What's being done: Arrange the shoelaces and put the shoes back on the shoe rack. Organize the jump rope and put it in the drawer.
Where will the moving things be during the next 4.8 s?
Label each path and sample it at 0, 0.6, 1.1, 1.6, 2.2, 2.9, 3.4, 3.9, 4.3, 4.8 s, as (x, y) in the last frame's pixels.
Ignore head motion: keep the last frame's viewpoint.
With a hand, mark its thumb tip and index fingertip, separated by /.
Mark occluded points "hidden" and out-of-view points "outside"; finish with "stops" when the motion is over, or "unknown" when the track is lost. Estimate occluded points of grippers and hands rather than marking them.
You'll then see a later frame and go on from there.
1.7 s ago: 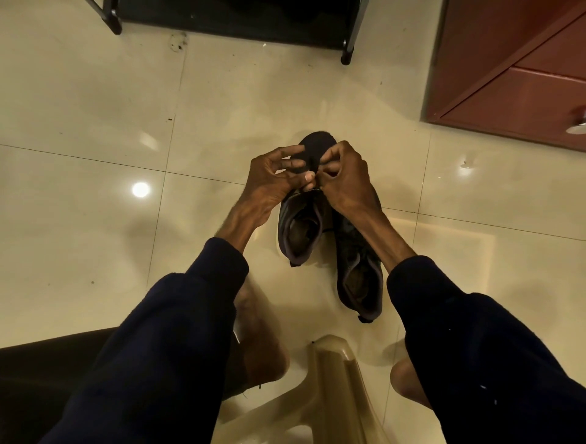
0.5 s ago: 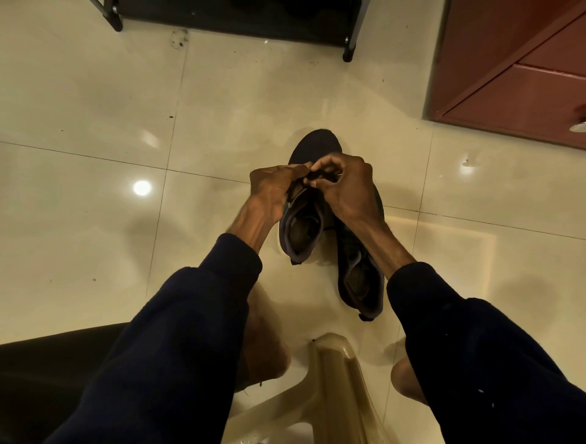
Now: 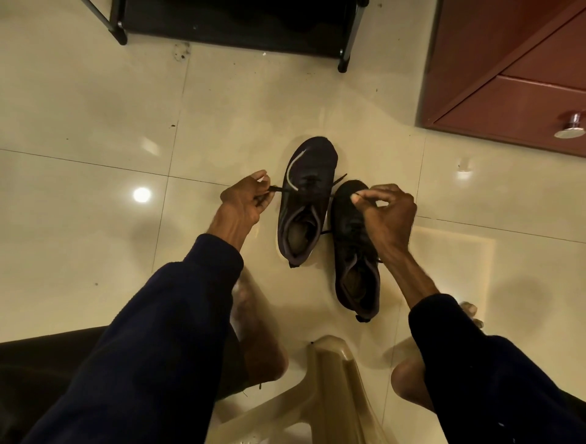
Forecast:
dark sneaker with white side stripe: (306, 198) (308, 195) (308, 197) (255, 171) outside hidden hidden outside stops
plain dark sneaker: (353, 251) (353, 251) (363, 243) (349, 155) outside outside outside stops
left hand: (268, 185)/(270, 175) (308, 242)/(301, 241) (306, 259)/(299, 254) (261, 250)/(261, 246) outside unknown
right hand: (351, 196)/(355, 192) (354, 256)/(356, 262) (357, 312)/(354, 295) (347, 282)/(338, 258) (106, 55)/(102, 26) unknown

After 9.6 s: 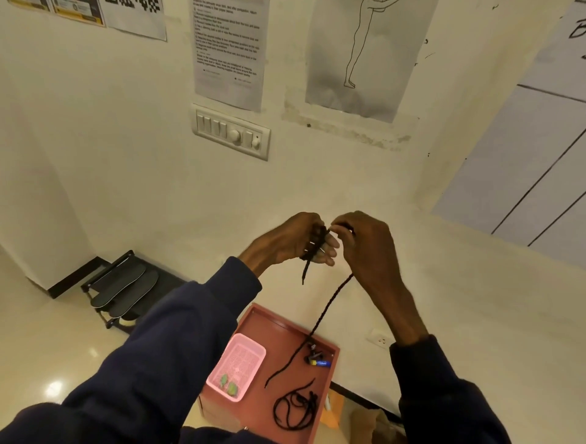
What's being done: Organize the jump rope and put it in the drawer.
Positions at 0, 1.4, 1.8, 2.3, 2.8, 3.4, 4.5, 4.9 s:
black shoelace: (319, 240) (284, 268) (285, 271) (289, 270) (292, 290) (286, 276) (299, 322) (307, 325)
left hand: (321, 227)/(331, 246) (285, 256)/(301, 259) (289, 265)/(302, 271) (289, 260)/(303, 260) (295, 279)/(309, 294) (288, 265)/(299, 266) (311, 304)/(312, 313) (317, 312)/(323, 317)
right hand: (338, 227)/(333, 229) (291, 289)/(281, 295) (296, 279)/(291, 284) (292, 294)/(284, 301) (311, 268)/(305, 273) (287, 309)/(285, 325) (307, 320)/(302, 312) (320, 317)/(313, 315)

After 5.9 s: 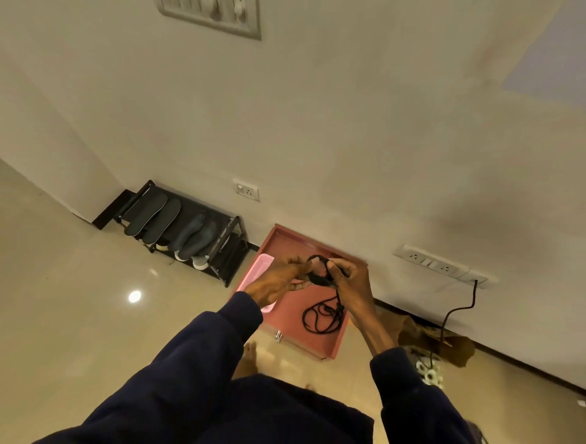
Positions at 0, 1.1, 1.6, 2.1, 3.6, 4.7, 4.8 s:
black shoelace: (320, 271) (299, 305) (293, 324) (291, 335) (292, 364) stops
reddish-brown drawer: hidden hidden hidden (277, 338) (269, 357) stops
left hand: (316, 267)/(317, 270) (292, 299)/(292, 296) (264, 338)/(267, 337) (276, 340)/(277, 339) (238, 382)/(242, 375) (305, 311)/(306, 307) (302, 310)/(304, 306)
right hand: (328, 265)/(321, 264) (301, 302)/(304, 298) (296, 323)/(296, 319) (294, 334)/(294, 329) (296, 370)/(298, 366) (323, 294)/(328, 299) (324, 297)/(328, 299)

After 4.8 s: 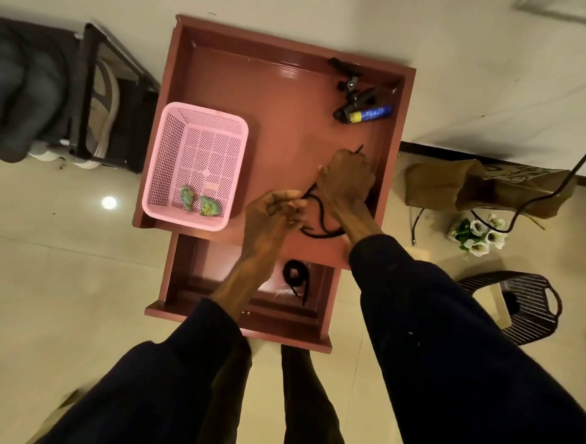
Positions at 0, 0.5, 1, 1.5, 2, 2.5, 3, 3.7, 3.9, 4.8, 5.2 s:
black shoelace: (321, 212) (302, 179) (281, 162) hidden hidden hidden hidden hidden hidden hidden hidden
left hand: (291, 208)/(294, 198) (275, 193)/(295, 143) unknown
right hand: (331, 164)/(338, 165) (307, 173)/(301, 171) unknown

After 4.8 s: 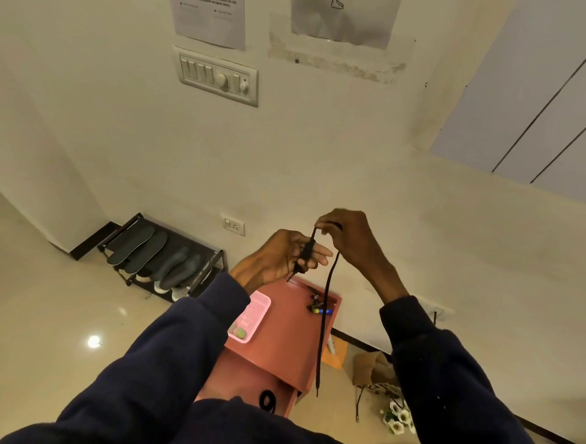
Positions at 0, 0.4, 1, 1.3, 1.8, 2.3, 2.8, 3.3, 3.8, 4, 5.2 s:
black shoelace: (306, 253) (285, 233) (283, 232) (283, 252) (266, 230) (263, 251) (253, 272) (243, 289) (234, 337) (235, 364) (248, 381)
left hand: (305, 238)/(326, 252) (286, 226)/(301, 226) (280, 223)/(300, 222) (283, 239)/(301, 251) (262, 223)/(282, 223) (260, 239)/(272, 247) (251, 259)/(263, 269) (242, 273)/(254, 282) (231, 335)/(234, 334) (229, 363)/(230, 358) (236, 385)/(240, 378)
right hand: (326, 228)/(317, 234) (298, 267)/(293, 276) (290, 274)/(283, 282) (303, 232)/(297, 239) (271, 274)/(267, 282) (274, 238)/(266, 240) (260, 268)/(255, 266) (254, 280)/(246, 269) (241, 331)/(239, 327) (240, 360)/(242, 359) (263, 399)/(265, 392)

